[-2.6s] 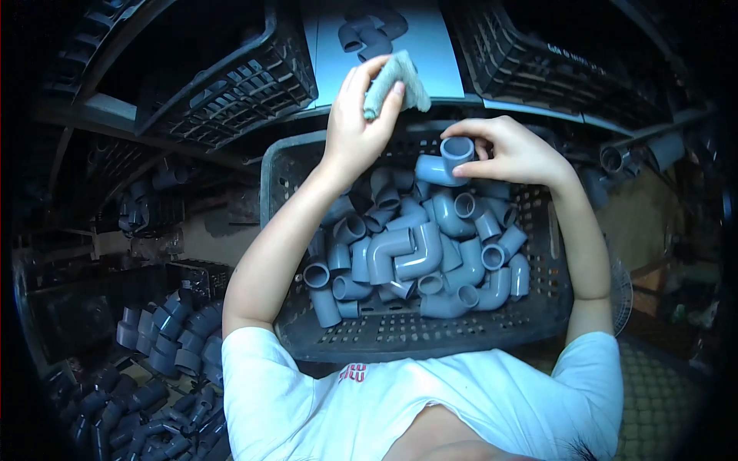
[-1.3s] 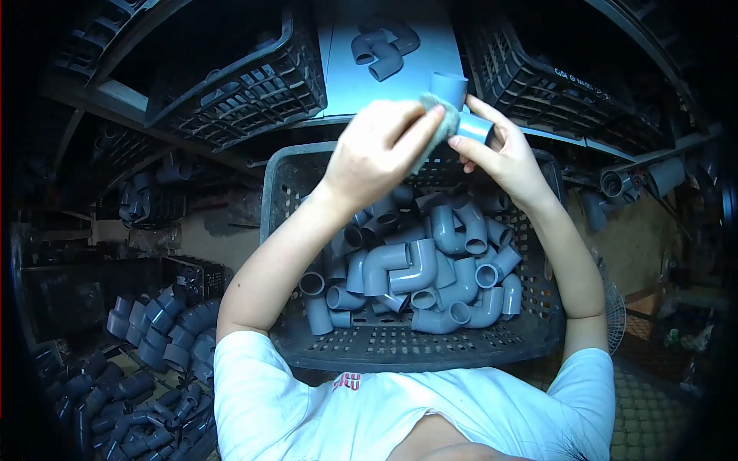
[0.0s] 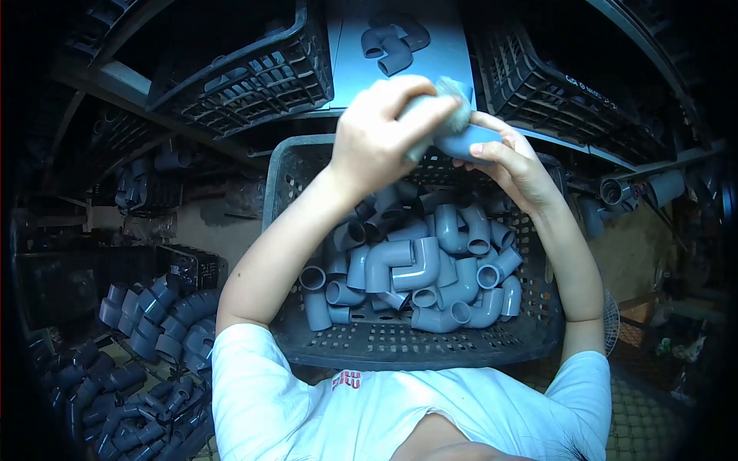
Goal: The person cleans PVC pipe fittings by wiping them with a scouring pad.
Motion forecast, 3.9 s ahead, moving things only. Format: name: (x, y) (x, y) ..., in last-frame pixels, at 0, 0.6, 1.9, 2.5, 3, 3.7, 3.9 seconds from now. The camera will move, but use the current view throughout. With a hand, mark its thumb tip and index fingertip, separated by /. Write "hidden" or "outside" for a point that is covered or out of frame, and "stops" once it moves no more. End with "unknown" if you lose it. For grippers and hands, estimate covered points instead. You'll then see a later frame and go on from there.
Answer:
green scouring pad: (447, 109) (465, 139) (498, 198) (478, 145) (469, 145) (449, 131) (445, 134)
gray PVC elbow fitting: (461, 136) (454, 94) (468, 130) (488, 137) (477, 184) (479, 138) (475, 142)
left hand: (425, 127)/(456, 103) (437, 155)/(474, 133) (470, 198)/(503, 168) (445, 160)/(482, 144) (444, 162)/(482, 146) (430, 137)/(456, 107) (433, 141)/(457, 107)
right hand: (474, 143)/(449, 119) (495, 111)/(464, 98) (503, 102)/(456, 121) (505, 102)/(470, 115) (476, 124)/(441, 141) (489, 135)/(457, 111) (464, 166)/(447, 111)

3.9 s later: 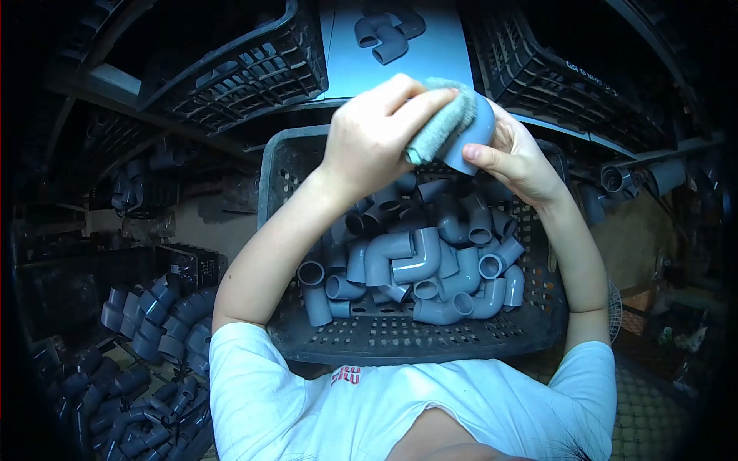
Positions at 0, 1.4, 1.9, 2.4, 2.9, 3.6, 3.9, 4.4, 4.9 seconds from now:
green scouring pad: (444, 121) (430, 125) (460, 147) (436, 126) (455, 163) (446, 148) (438, 136) (440, 133) (432, 121)
gray PVC elbow fitting: (475, 129) (472, 131) (487, 133) (467, 126) (483, 138) (480, 136) (471, 151) (466, 151) (463, 143)
left hand: (432, 128)/(456, 93) (424, 133)/(439, 96) (442, 155)/(470, 120) (424, 132)/(442, 92) (443, 168)/(470, 129) (440, 156)/(459, 119) (439, 147)/(464, 107) (441, 145)/(455, 111) (429, 124)/(430, 121)
right hand: (465, 154)/(445, 97) (462, 155)/(456, 98) (458, 155)/(458, 98) (449, 168)/(448, 97) (451, 163)/(451, 102) (467, 151)/(455, 92) (467, 160)/(471, 97) (470, 160)/(474, 116) (469, 145)/(477, 118)

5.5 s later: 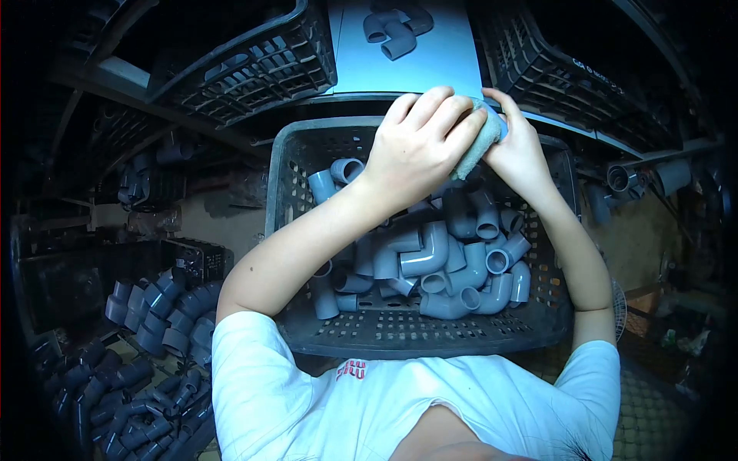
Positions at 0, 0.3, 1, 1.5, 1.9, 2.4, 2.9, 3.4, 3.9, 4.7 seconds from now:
green scouring pad: (480, 138) (483, 130) (468, 122) (466, 106) (463, 110) (490, 190) (185, 422) (188, 422) (422, 143) (520, 126)
gray PVC elbow fitting: (494, 121) (496, 116) (479, 159) (484, 133) (498, 100) (476, 44) (448, 26) stops
gray PVC elbow fitting: (430, 256) (430, 256) (430, 256) (430, 256) (430, 256) (430, 256) (430, 256) (430, 256) (436, 253) (495, 100)
left hand: (464, 141)/(484, 112) (455, 135)/(483, 116) (456, 129)/(468, 92) (473, 122)/(460, 89) (478, 127)/(456, 117) (466, 193)/(497, 171) (207, 443)/(218, 423) (197, 423)/(241, 436) (399, 120)/(429, 140) (472, 151)/(530, 118)
right hand: (468, 135)/(488, 90) (478, 129)/(481, 101) (473, 134)/(456, 131) (472, 138)/(455, 137) (502, 114)/(473, 106) (463, 43)/(475, 40) (443, 17)/(457, 25) (416, 150)/(415, 133) (452, 267)/(441, 228) (507, 79)/(461, 79)

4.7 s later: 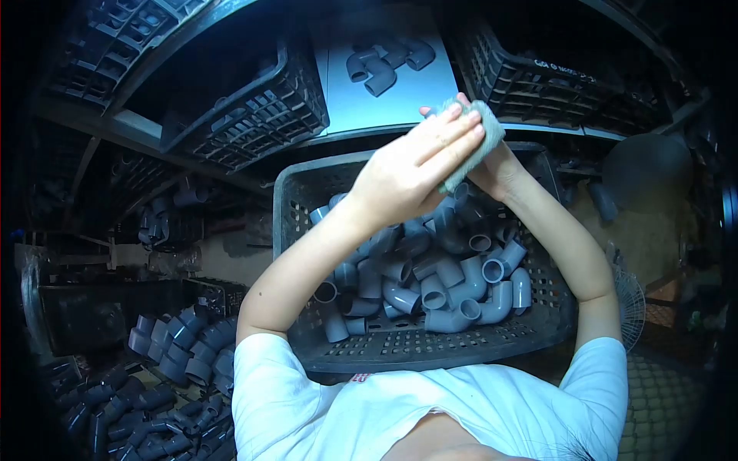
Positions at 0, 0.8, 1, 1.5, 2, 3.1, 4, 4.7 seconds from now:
green scouring pad: (477, 138) (442, 122) (475, 144) (462, 153) (457, 154) (447, 143) (453, 127) (449, 137)
gray PVC elbow fitting: (461, 119) (468, 133) (456, 117) (460, 117) (466, 118) (470, 128) (467, 133) (456, 122)
left hand: (440, 170)/(481, 129) (415, 152)/(446, 118) (443, 169)/(474, 143) (435, 178)/(463, 155) (429, 176)/(463, 148) (428, 171)/(446, 119) (423, 158)/(455, 116) (426, 163)/(448, 117)
right hand: (466, 97)/(431, 105) (466, 87)/(426, 95) (468, 93)/(426, 102) (472, 93)/(430, 108) (485, 81)/(446, 108) (495, 100)/(469, 99) (475, 96)/(444, 109) (472, 99)/(448, 104)

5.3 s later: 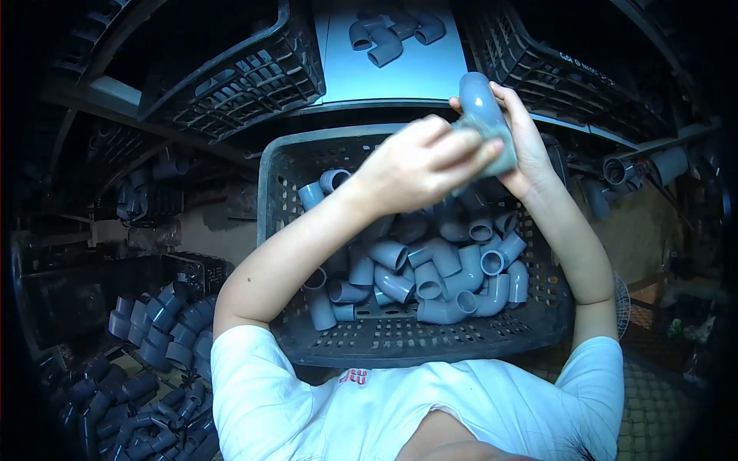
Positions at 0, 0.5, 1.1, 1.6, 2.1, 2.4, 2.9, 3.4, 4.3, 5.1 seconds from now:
green scouring pad: (490, 152) (494, 163) (464, 107) (472, 126) (455, 100) (471, 124) (463, 109) (466, 98) (481, 156) (483, 145)
gray PVC elbow fitting: (480, 104) (480, 104) (475, 123) (454, 100) (463, 124) (463, 96) (466, 119) (475, 126) (473, 93) (474, 100)
left hand: (455, 168)/(500, 147) (459, 168)/(504, 157) (436, 125)/(465, 86) (432, 145)/(481, 107) (422, 127)/(467, 85) (433, 147)/(483, 104) (427, 124)/(459, 71) (432, 120)/(462, 70) (458, 172)/(495, 137) (450, 152)/(495, 127)
right hand: (496, 84)/(464, 93) (500, 74)/(466, 96) (490, 83)/(466, 88) (487, 92)/(465, 87) (482, 99)/(477, 94) (492, 87)/(493, 79) (488, 89)/(458, 84) (497, 82)/(457, 79) (495, 78)/(461, 89) (492, 90)/(455, 89)

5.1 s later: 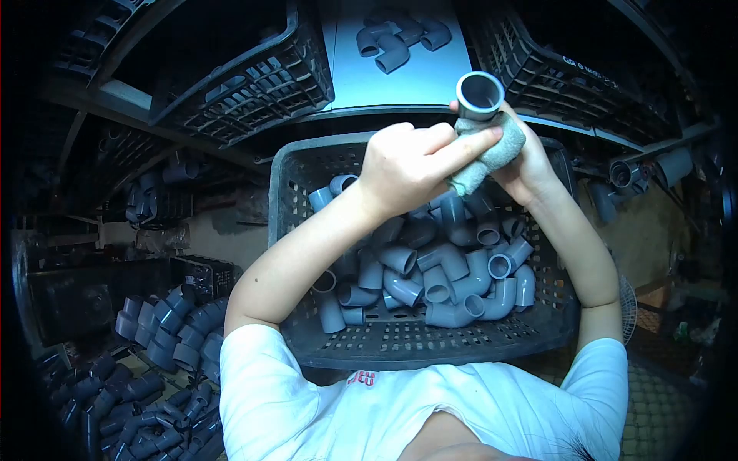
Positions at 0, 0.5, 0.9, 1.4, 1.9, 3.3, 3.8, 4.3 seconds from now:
green scouring pad: (489, 150) (473, 149) (477, 159) (486, 182) (492, 211) (412, 91) (464, 142) (484, 154)
gray PVC elbow fitting: (480, 106) (499, 113) (492, 119) (506, 101) (442, 60) (425, 52) stops
gray PVC elbow fitting: (485, 219) (485, 219) (485, 219) (485, 219) hidden (473, 199) (495, 108) (486, 98)
left hand: (457, 158)/(500, 133) (451, 162)/(491, 140) (460, 176)/(495, 149) (460, 192)/(501, 173) (469, 222)/(510, 207) (411, 105)/(402, 88) (427, 150)/(459, 123) (454, 152)/(489, 122)
right hand: (497, 96)/(461, 95) (491, 105)/(464, 109) (483, 108)/(456, 114) (501, 101)/(476, 102) (441, 39)/(440, 58) (478, 224)/(485, 201) (490, 101)/(463, 101) (508, 92)/(457, 97)

